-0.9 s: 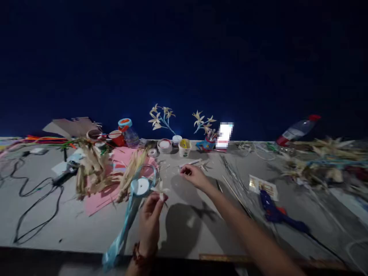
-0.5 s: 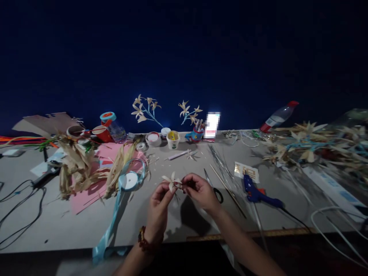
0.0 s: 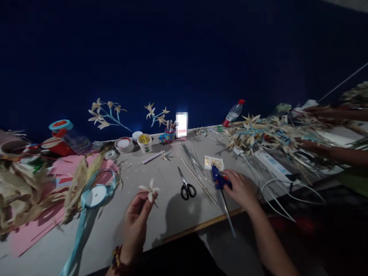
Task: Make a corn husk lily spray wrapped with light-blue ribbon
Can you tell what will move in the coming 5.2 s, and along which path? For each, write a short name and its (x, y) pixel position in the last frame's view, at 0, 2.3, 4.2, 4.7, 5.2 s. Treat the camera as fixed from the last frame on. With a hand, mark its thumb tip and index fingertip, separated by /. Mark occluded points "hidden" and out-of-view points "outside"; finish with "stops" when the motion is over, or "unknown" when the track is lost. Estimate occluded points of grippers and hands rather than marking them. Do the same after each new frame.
corn husk lily flower: (151, 190) (158, 189) (154, 190) (153, 184) (153, 184)
blue hot glue gun: (219, 179) (189, 194) (186, 217) (182, 213) (182, 212)
left hand: (152, 197)/(150, 198) (157, 197)/(159, 198) (153, 192)/(155, 194) (154, 190)/(156, 189) (154, 191)/(156, 192)
right hand: (225, 182)/(218, 172) (172, 200)/(173, 193) (179, 213)/(181, 209) (175, 211)/(176, 209) (174, 210)/(179, 211)

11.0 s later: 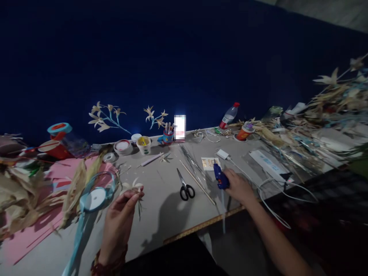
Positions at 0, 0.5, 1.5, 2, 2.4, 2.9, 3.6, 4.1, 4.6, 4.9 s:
corn husk lily flower: (134, 188) (145, 186) (164, 194) (159, 191) (156, 191) (158, 190) (144, 185) (156, 191) stops
left hand: (136, 194)/(133, 196) (150, 194)/(147, 195) (165, 203)/(163, 203) (162, 200)/(160, 201) (159, 200)/(157, 200) (160, 198)/(158, 199) (147, 194)/(146, 196) (158, 199)/(157, 201) (160, 199)/(159, 202) (160, 199)/(160, 202)
right hand: (226, 184)/(221, 175) (217, 182)/(215, 179) (171, 192)/(172, 193) (174, 191)/(173, 192) (172, 196)/(168, 196) (166, 198)/(167, 195) (193, 180)/(194, 180) (164, 190)/(162, 190) stops

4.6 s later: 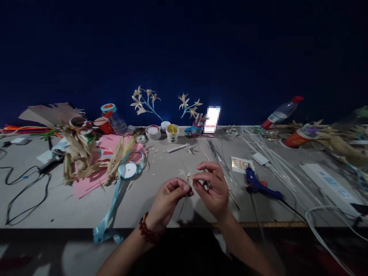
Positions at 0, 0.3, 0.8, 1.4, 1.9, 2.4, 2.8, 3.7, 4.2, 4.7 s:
right hand: (196, 179)/(193, 179) (196, 179)/(194, 178) (197, 179)/(195, 179) (194, 180)/(193, 180) (196, 181)/(197, 177) (192, 189)/(191, 189) (189, 187)/(189, 188) (189, 185)/(189, 188) (192, 190)/(191, 190) (191, 190)/(190, 190)

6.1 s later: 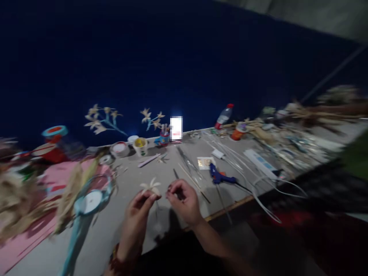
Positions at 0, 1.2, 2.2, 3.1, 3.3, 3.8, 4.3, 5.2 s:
corn husk lily flower: (151, 187) (140, 196) (144, 191) (94, 192) (120, 189) (129, 190) outside (89, 202)
left hand: (157, 195)/(153, 196) (142, 201)/(141, 202) (148, 200)/(148, 201) (103, 196)/(103, 197) (123, 197)/(123, 194) (134, 199)/(134, 198) (31, 212)/(19, 220) (96, 207)/(97, 210)
right hand: (169, 193)/(172, 194) (151, 196)/(151, 197) (147, 195)/(150, 195) (184, 181)/(186, 187) (172, 185)/(175, 197) (158, 189)/(162, 198) (209, 169)/(208, 171) (156, 198)/(158, 204)

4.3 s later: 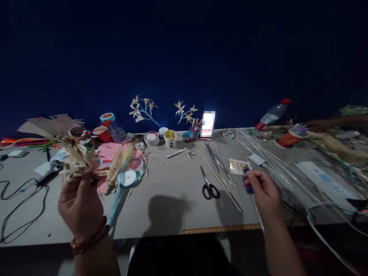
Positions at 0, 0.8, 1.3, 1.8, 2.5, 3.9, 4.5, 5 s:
corn husk lily flower: (78, 167) (134, 177) (124, 181) (136, 176) (160, 166) (160, 188) (106, 186) (146, 179)
left hand: (95, 174)/(89, 177) (139, 183)/(138, 185) (127, 184)/(130, 179) unknown
right hand: (248, 173)/(246, 175) (188, 189)/(189, 195) (211, 178)/(209, 177) (243, 146)/(244, 148) (197, 163)/(196, 163) (179, 175)/(176, 175) (228, 145)/(228, 152) (189, 167)/(188, 170)

